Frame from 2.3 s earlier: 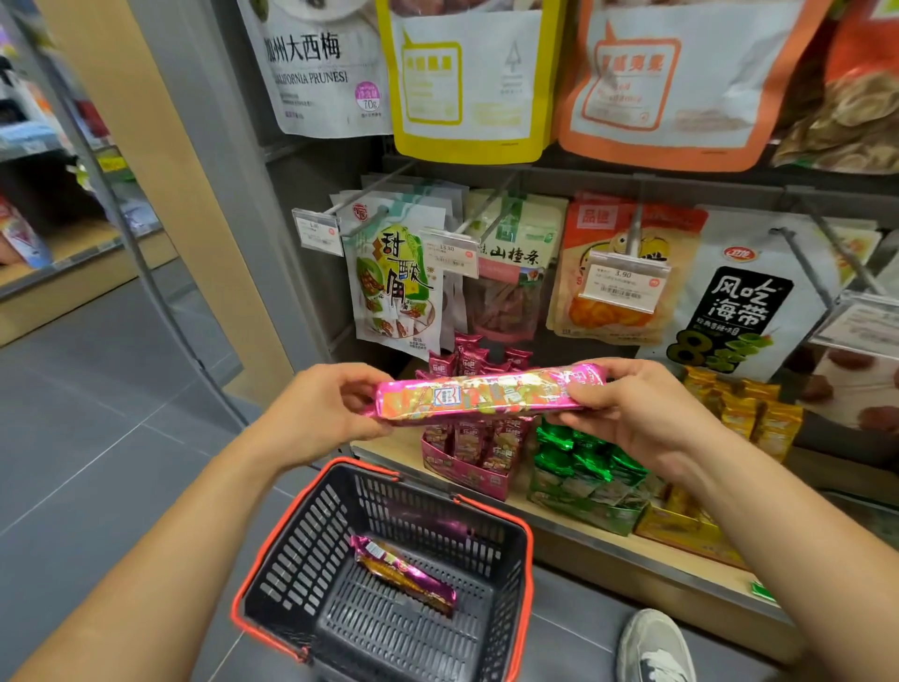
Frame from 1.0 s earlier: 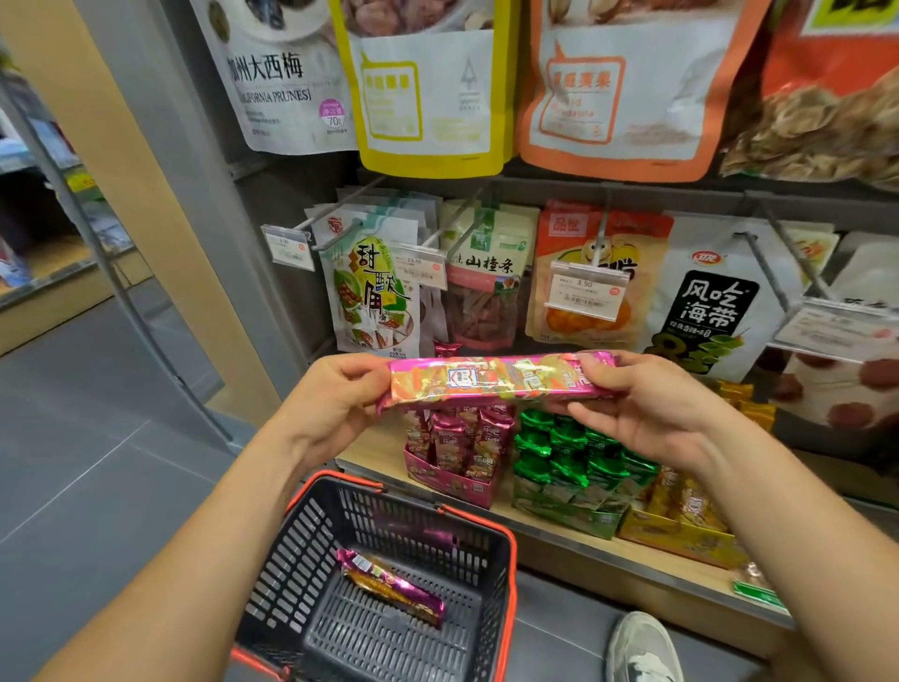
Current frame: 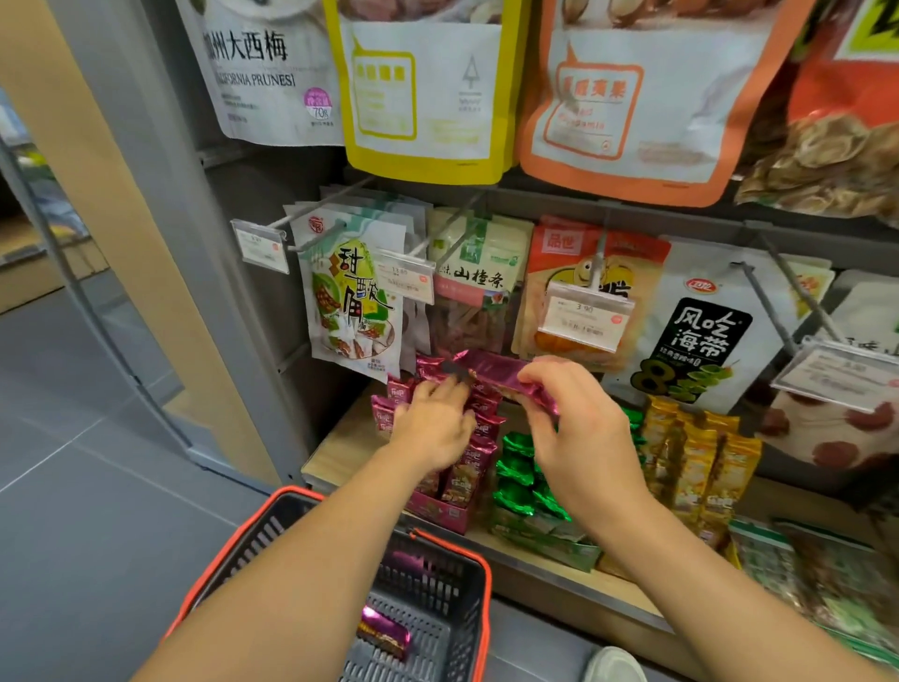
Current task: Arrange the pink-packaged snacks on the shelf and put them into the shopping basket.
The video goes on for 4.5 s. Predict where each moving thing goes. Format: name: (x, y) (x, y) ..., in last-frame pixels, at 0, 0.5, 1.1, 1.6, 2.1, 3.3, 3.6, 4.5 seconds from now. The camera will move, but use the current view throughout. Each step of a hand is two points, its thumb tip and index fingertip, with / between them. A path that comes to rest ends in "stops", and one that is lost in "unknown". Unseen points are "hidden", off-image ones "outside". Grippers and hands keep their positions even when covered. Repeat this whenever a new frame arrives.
long pink snack packet: (503, 377) (459, 343) (452, 394) hidden hidden hidden hidden hidden
long pink snack packet: (385, 420) (385, 420) (385, 420) (391, 427) (375, 417) (333, 457) (333, 454) (312, 424)
left hand: (469, 409)/(467, 378) (458, 479)/(456, 414) (431, 457)/(460, 413) (378, 403)/(406, 377) (373, 370)/(381, 355) (265, 318)/(295, 353) (296, 328)/(316, 326) (292, 335)/(295, 360)
right hand: (526, 400)/(518, 378) (465, 325)/(467, 293) (450, 389)/(447, 374) (445, 373)/(445, 360) (407, 409)/(414, 358) (342, 445)/(324, 485) (322, 487)/(343, 463) (386, 522)/(342, 456)

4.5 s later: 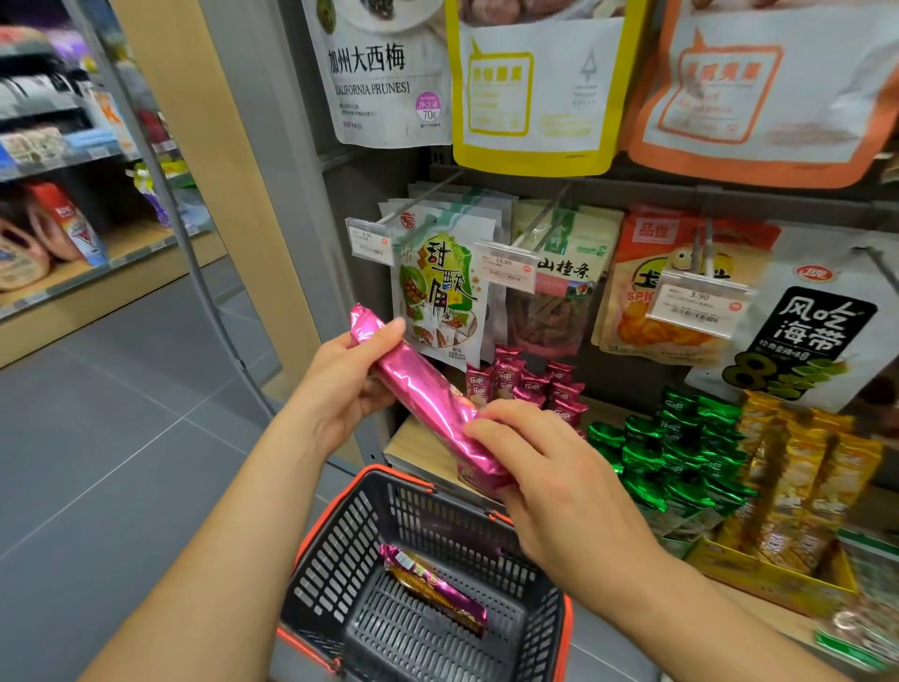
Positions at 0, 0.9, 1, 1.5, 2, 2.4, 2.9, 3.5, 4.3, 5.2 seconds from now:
long pink snack packet: (433, 401) (434, 393) (423, 396) (408, 404) (449, 405) (471, 437) (472, 430) (476, 437) stops
long pink snack packet: hidden hidden hidden hidden hidden hidden (485, 387) (503, 384) (531, 465) (527, 411)
left hand: (409, 321)/(403, 345) (379, 319)/(386, 340) (375, 318)/(380, 332) (364, 346)/(351, 336) (440, 392)/(435, 378) (462, 428)/(483, 419) (479, 417)/(480, 410) (417, 373)/(435, 379) (490, 335)/(510, 317) (448, 351)/(453, 354)
right hand: (497, 494)/(461, 430) (465, 489)/(466, 424) (487, 445)/(468, 418) (482, 451)/(474, 437) (526, 423)/(510, 402) (494, 377)/(483, 358) (477, 383)/(485, 370) (575, 358)/(563, 353) (492, 428)/(484, 418) (504, 446)/(529, 405)

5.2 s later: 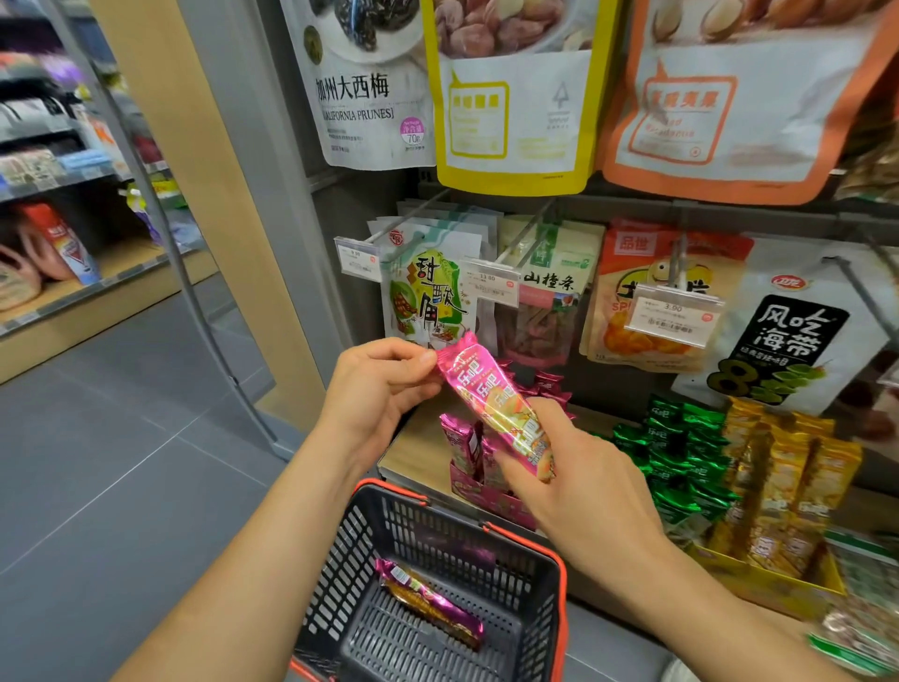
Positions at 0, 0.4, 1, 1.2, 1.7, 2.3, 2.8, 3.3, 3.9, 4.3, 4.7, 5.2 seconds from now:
long pink snack packet: (513, 422) (516, 420) (493, 417) (488, 418) (533, 400) (555, 435) (555, 457) (489, 413) (504, 407) (515, 393) (541, 399) (539, 414)
left hand: (435, 365)/(439, 368) (458, 361)/(470, 366) (434, 347)/(444, 349) (395, 348)/(411, 348) (501, 385)/(492, 379) (539, 412)/(547, 379) (518, 378)/(523, 378) (394, 348)/(402, 348) (410, 371)/(408, 380) (410, 359)/(410, 365) (488, 391)/(492, 380) (498, 417)/(514, 410)
right hand: (491, 457)/(514, 416) (505, 466)/(521, 383) (508, 485)/(501, 386) (509, 470)/(504, 393) (552, 402)/(566, 379) (550, 395)/(552, 364) (520, 435)/(526, 384) (532, 455)/(519, 396) (550, 444)/(532, 374) (562, 425)/(553, 385) (589, 394)/(585, 376) (586, 383)/(571, 373)

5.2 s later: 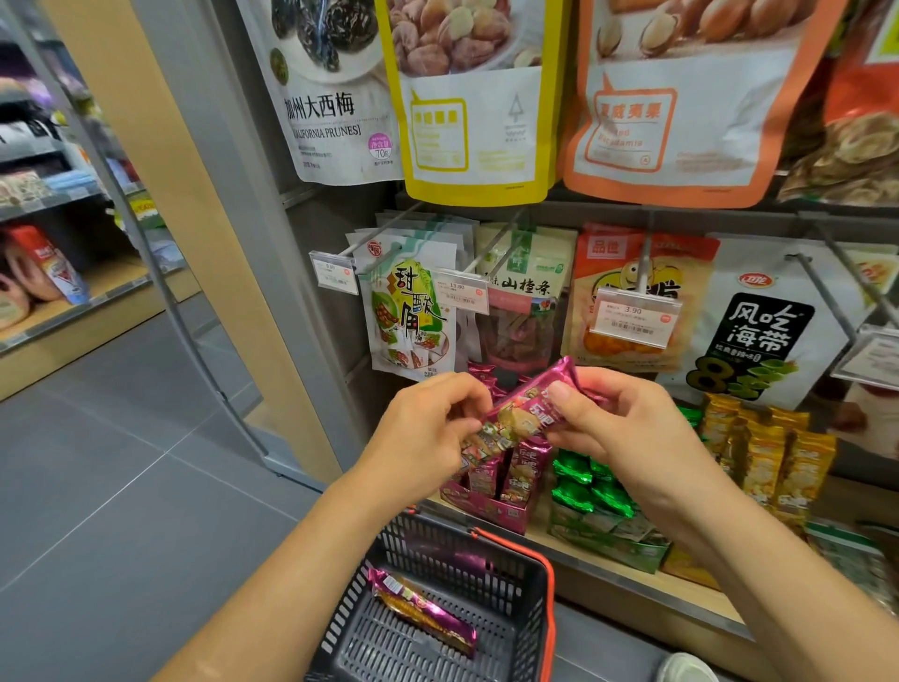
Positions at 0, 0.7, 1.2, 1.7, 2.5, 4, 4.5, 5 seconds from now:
long pink snack packet: (508, 419) (511, 475) (497, 365) (459, 410) hidden hidden hidden hidden
long pink snack packet: hidden hidden hidden hidden (466, 391) (524, 505) (538, 494) (544, 476)
left hand: (471, 423)/(485, 416) (520, 430)/(530, 409) (444, 447)/(454, 418) (438, 447)/(447, 425) (452, 448)/(461, 407) (491, 397)/(470, 351) (467, 383)/(457, 388) (477, 377)/(481, 384)
right hand: (549, 387)/(537, 378) (529, 417)/(528, 410) (532, 337)/(529, 300) (456, 389)/(460, 390) (463, 380)/(464, 371) (496, 407)/(477, 472) (510, 403)/(490, 462) (513, 425)/(522, 458)

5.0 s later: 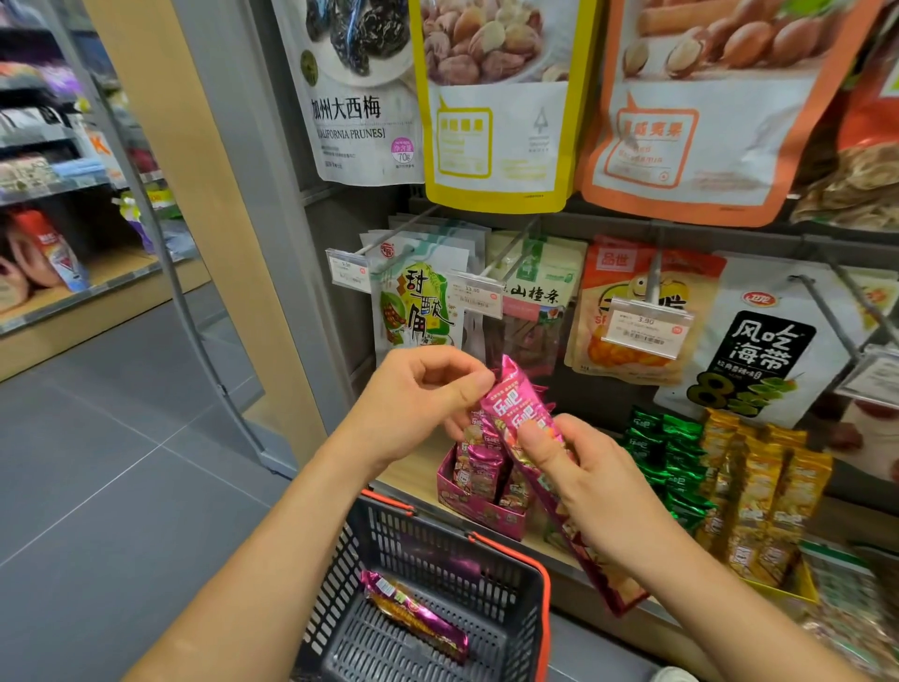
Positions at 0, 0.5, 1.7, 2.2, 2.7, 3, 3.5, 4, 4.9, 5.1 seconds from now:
long pink snack packet: (555, 478) (530, 458) (498, 430) (511, 486) (541, 408) (525, 429) (526, 469) (522, 465) (538, 495) (520, 455)
left hand: (492, 378)/(495, 385) (450, 343)/(466, 362) (478, 359)/(477, 352) (538, 471)/(547, 428) (497, 458)/(505, 424) (472, 444)/(460, 421) (493, 467)/(498, 414) (430, 406)/(444, 377) (439, 397)/(435, 399) (450, 391)/(446, 379)
right hand: (527, 425)/(532, 460) (486, 467)/(506, 421) (506, 435)/(494, 417) (506, 421)/(512, 396) (555, 403)/(575, 377) (545, 452)/(575, 399) (502, 493)/(516, 450) (502, 492)/(500, 463) (509, 462)/(492, 454) (507, 489)/(507, 424)

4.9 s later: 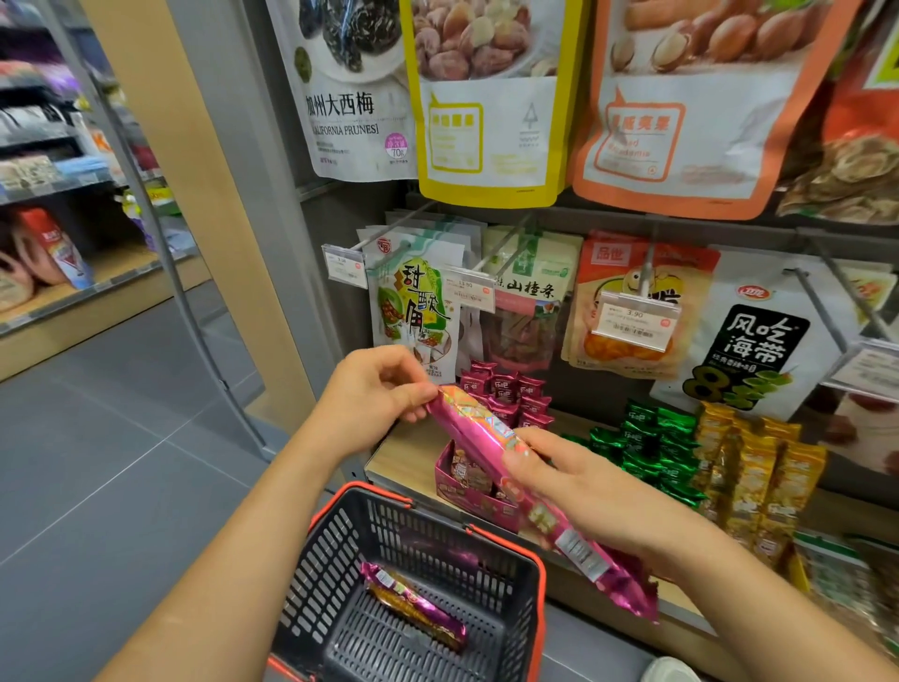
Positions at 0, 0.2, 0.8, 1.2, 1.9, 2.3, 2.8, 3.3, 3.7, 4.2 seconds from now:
long pink snack packet: (527, 485) (510, 447) (477, 386) (456, 394) (482, 470) stops
long pink snack packet: hidden hidden hidden hidden hidden hidden (490, 362) (490, 345) (483, 500) (529, 493)
left hand: (432, 390)/(428, 392) (443, 384)/(439, 373) (397, 385)/(406, 384) (469, 412)/(466, 373) (469, 457)/(459, 430) (452, 445)/(451, 370) (455, 425)/(469, 373) (437, 397)/(455, 401) (509, 411)/(525, 368) (462, 370)/(478, 362)
right hand: (499, 453)/(484, 445) (498, 480)/(498, 416) (502, 386)/(524, 351) (441, 392)/(439, 354) (479, 402)/(466, 396) (486, 354)/(483, 355) (495, 337)/(494, 337) (552, 344)/(545, 336) (531, 391)/(529, 377) (501, 381)/(465, 411)

